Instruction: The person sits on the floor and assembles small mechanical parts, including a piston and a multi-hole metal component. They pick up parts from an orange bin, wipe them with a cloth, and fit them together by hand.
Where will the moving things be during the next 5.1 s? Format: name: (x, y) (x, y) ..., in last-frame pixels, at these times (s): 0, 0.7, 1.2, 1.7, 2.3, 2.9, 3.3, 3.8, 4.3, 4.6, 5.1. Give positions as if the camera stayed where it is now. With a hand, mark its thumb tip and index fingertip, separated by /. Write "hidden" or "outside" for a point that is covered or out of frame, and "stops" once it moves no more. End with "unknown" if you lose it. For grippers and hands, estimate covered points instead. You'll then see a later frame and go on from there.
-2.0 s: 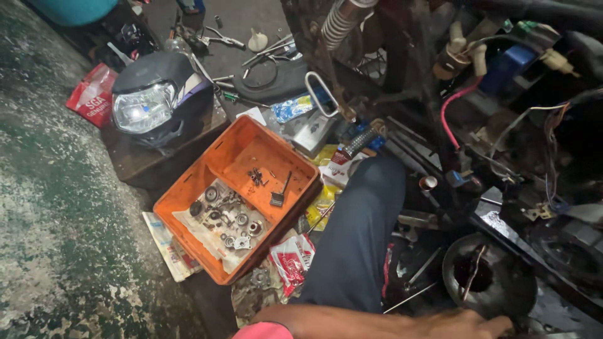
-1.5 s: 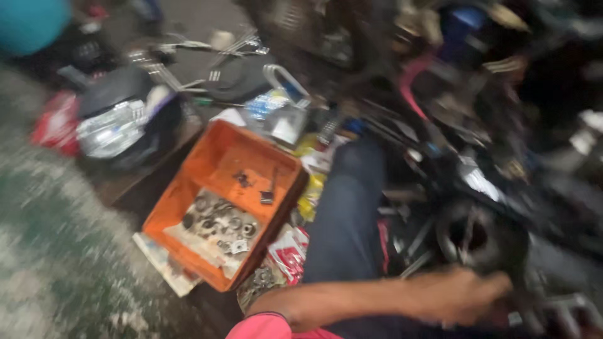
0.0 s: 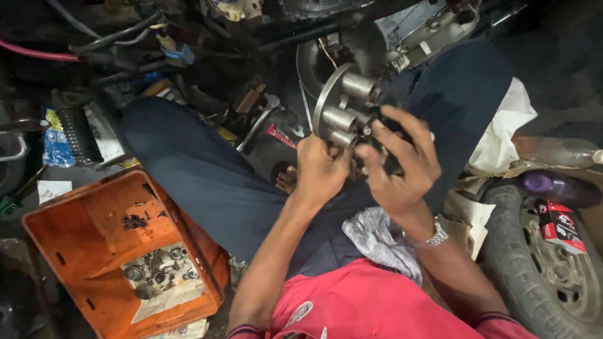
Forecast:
metal disc tool with tubular prongs: (341, 105) (336, 101) (356, 103) (376, 100) (387, 114) (350, 114) (337, 101) (348, 95) (347, 66) (324, 69) (319, 69)
dark striped rag: (382, 146) (378, 141) (390, 151) (403, 134) (424, 120) (404, 157) (376, 167) (358, 163) (360, 128) (343, 117) (337, 105)
left hand: (349, 141)/(342, 137) (347, 137)/(339, 128) (344, 138)/(338, 116) (356, 134)/(350, 115) (351, 147)/(353, 123) (336, 139)/(340, 123) (332, 135)/(333, 134) (340, 143)/(322, 103) (342, 130)/(321, 90) (322, 121)/(310, 97) (323, 113)/(311, 94)
right hand: (361, 141)/(378, 130) (368, 133)/(374, 121) (381, 119)/(392, 105) (403, 108)/(399, 100) (416, 140)/(414, 123) (392, 146)/(397, 142) (377, 151)/(382, 136) (349, 140)/(355, 137) (373, 109)/(368, 100) (349, 100)/(350, 92) (325, 81)/(334, 73)

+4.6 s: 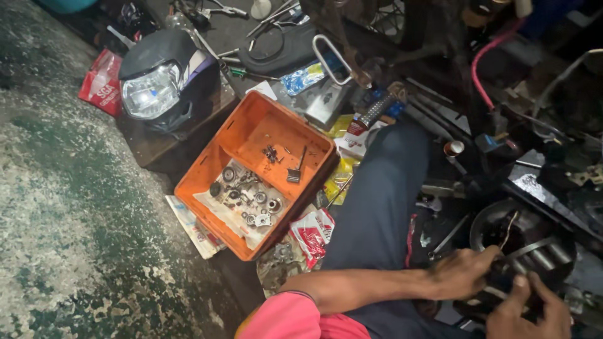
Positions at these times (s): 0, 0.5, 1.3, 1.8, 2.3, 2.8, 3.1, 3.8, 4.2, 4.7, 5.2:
metal disc tool with tubular prongs: (537, 256) (522, 248) (522, 249) (520, 247) (517, 245) (520, 249) (518, 248) (521, 258) (521, 251) (523, 254) (519, 247)
dark striped rag: (499, 294) (497, 279) (502, 276) (500, 276) (495, 278) (497, 282) (493, 283) (497, 285) (497, 282) (497, 286) (504, 282)
left hand: (484, 277)/(498, 255) (483, 271)/(489, 251) (479, 269)/(487, 250) (480, 271)/(490, 245) (484, 267)/(485, 251) (487, 270)/(490, 254) (486, 268)/(487, 256) (486, 264)/(487, 254) (484, 265)/(489, 251) (483, 266)/(488, 255) (477, 265)/(483, 249)
right hand: (521, 292)/(529, 288) (512, 257)/(523, 261) (520, 252)/(526, 251) (505, 252)/(514, 252) (504, 256)/(511, 257) (510, 262)/(520, 258) (511, 263)/(516, 266) (510, 277)/(527, 278) (512, 278)/(531, 274) (507, 281)/(517, 271) (506, 277)/(515, 278)

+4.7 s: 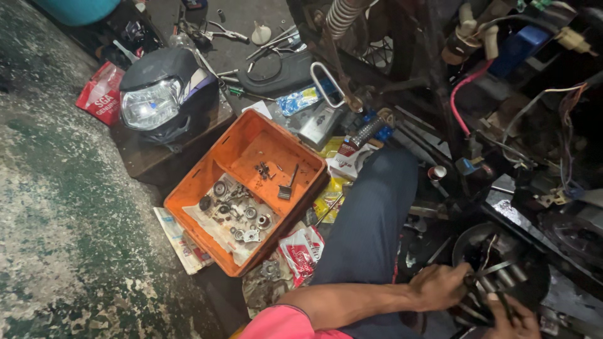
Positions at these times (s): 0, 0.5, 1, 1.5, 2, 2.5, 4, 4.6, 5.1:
metal disc tool with tubular prongs: (499, 276) (496, 268) (506, 292) (517, 308) (503, 285) (503, 282) stops
dark striped rag: (477, 309) (483, 304) (487, 325) (486, 333) (481, 324) (480, 321) (475, 319) stops
left hand: (463, 287)/(467, 276) (458, 286)/(463, 270) (460, 295)/(470, 279) (464, 295)/(479, 283) (472, 296)/(478, 279) (467, 296)/(475, 276) (465, 295)/(470, 281) (460, 291)/(466, 272) (463, 292)/(470, 274)
right hand: (486, 304)/(496, 294) (485, 299)/(493, 300) (496, 309)/(508, 312) (498, 307)/(514, 307) (494, 304)/(516, 299) (496, 310)/(506, 309) (490, 310)/(500, 309) (489, 304)/(498, 311) (499, 293)/(512, 304)

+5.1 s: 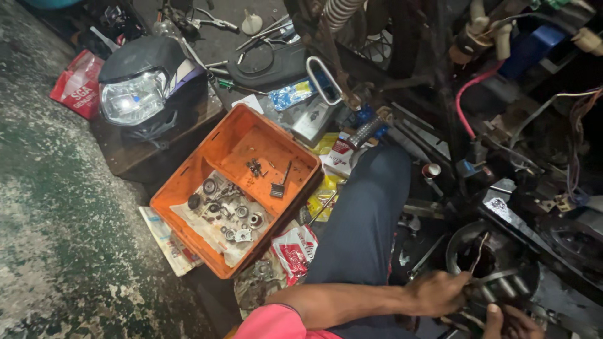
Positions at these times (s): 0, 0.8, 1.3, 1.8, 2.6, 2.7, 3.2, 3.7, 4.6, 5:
metal disc tool with tubular prongs: (497, 285) (501, 286) (500, 286) (501, 283) (500, 278) (499, 281) (498, 281) (493, 277) (491, 273) (491, 272)
dark striped rag: (471, 318) (474, 315) (473, 317) (472, 316) (472, 311) (472, 310) (473, 314) (471, 308) stops
right hand: (493, 295)/(506, 305) (488, 292)/(487, 296) (494, 296)/(487, 303) (493, 293)/(491, 296) (487, 287)/(494, 284) (485, 282)/(492, 279) (474, 295)/(464, 276) (484, 285)/(493, 279) (479, 286)/(493, 282) (487, 286)/(496, 283)

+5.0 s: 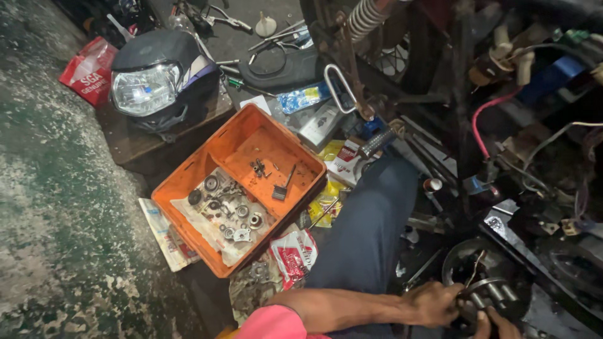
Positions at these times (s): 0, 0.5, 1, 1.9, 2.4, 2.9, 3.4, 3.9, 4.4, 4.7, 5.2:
metal disc tool with tubular prongs: (489, 293) (494, 293) (489, 293) (492, 302) (493, 298) (477, 286) (462, 273) (487, 288) (462, 230) (451, 223) (448, 222)
dark striped rag: (466, 323) (471, 328) (466, 326) (468, 337) (470, 333) outside outside (508, 333) (486, 311) (492, 310) (466, 314)
left hand: (456, 309)/(461, 294) (459, 309)/(466, 293) (459, 312)/(461, 297) (463, 320)/(468, 303) (461, 308)/(461, 296) (459, 308)/(457, 296) (459, 308)/(445, 300) outside/(490, 313) (484, 284)/(467, 284) (471, 272)/(454, 265) (464, 266)/(450, 257)
right hand: (483, 305)/(492, 304) (488, 308)/(499, 314) (482, 314)/(489, 316) (483, 330)/(494, 328) (484, 319)/(491, 323) (494, 331)/(482, 326) (528, 321)/(506, 305) outside/(526, 326) (486, 327)/(500, 316) (486, 324)/(499, 314) (488, 319)/(500, 311)

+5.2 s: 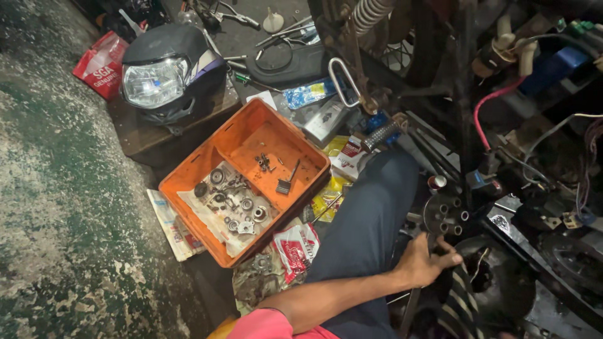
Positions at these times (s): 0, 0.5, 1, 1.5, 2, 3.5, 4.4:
metal disc tool with tubular prongs: (446, 215) (439, 217) (463, 235) (455, 230) (466, 246) (481, 271) (473, 282)
dark striped rag: (462, 306) (470, 300) (458, 305) (472, 305) (484, 310) (466, 302) hidden
left hand: (460, 258)/(447, 249) (459, 259)/(439, 247) (468, 281)/(458, 274) (463, 282)/(454, 267) (465, 275)/(456, 272) (456, 306)/(458, 281) (458, 258)/(483, 259)
right hand: (485, 312)/(497, 305) (491, 303)/(501, 298) (484, 297)/(491, 295) (460, 287)/(467, 287) (491, 288)/(496, 289) (479, 285)/(491, 287) (455, 287)/(463, 277)

